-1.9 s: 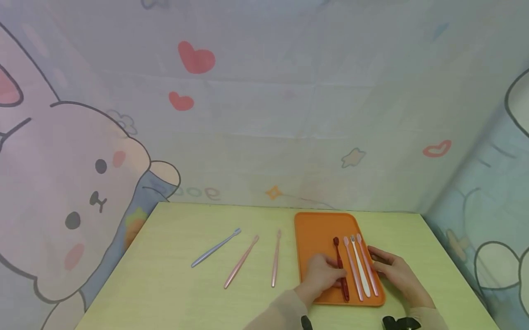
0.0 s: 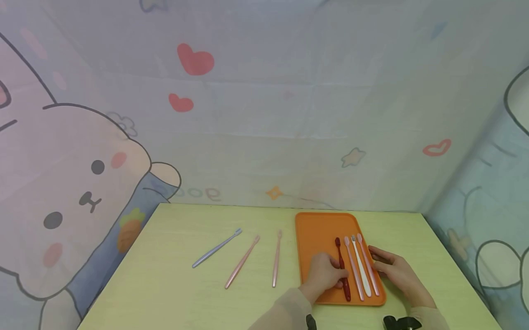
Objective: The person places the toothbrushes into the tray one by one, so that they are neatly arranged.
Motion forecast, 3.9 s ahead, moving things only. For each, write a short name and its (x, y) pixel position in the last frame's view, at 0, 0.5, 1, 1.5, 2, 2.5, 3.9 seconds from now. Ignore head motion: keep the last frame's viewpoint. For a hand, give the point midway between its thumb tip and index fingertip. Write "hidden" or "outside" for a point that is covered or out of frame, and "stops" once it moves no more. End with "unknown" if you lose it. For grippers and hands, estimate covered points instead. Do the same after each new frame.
left hand: (337, 264) (337, 264) (338, 265) (338, 265) (336, 265) (332, 262) (264, 254)

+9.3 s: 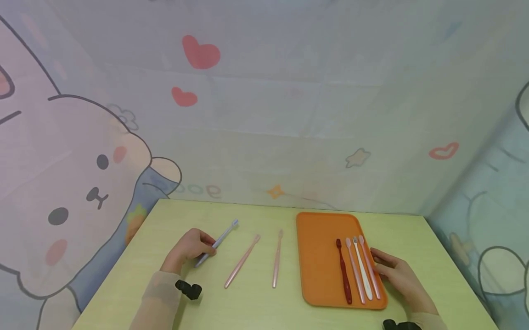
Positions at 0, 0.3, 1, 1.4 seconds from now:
light blue toothbrush: (217, 243) (219, 239) (223, 229) (229, 225)
left hand: (217, 244) (219, 240) (225, 228) (232, 226)

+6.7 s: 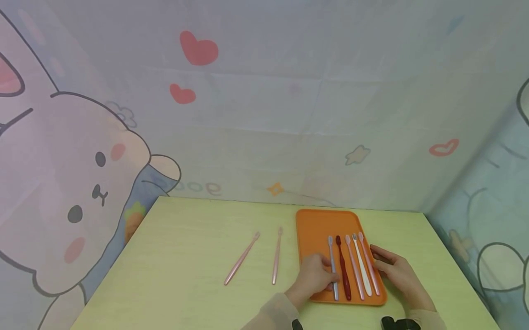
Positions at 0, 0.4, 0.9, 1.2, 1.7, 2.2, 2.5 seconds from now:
left hand: (330, 265) (329, 266) (330, 266) (329, 266) (327, 264) (316, 256) (305, 250)

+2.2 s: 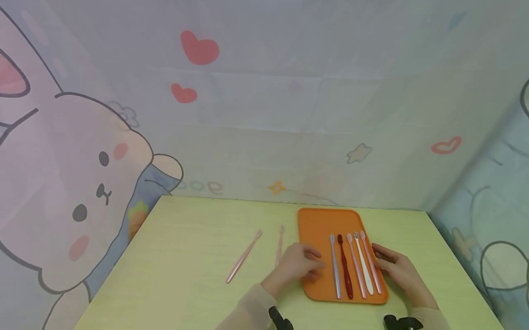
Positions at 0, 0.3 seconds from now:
left hand: (318, 254) (307, 248)

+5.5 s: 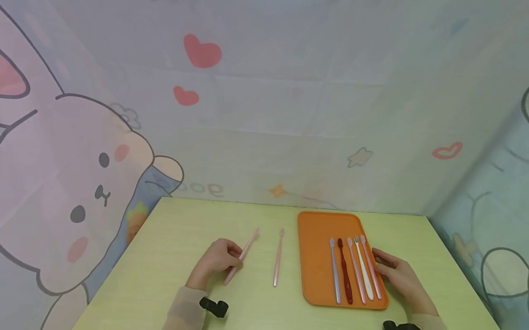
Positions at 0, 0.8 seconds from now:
left hand: (242, 254) (247, 243)

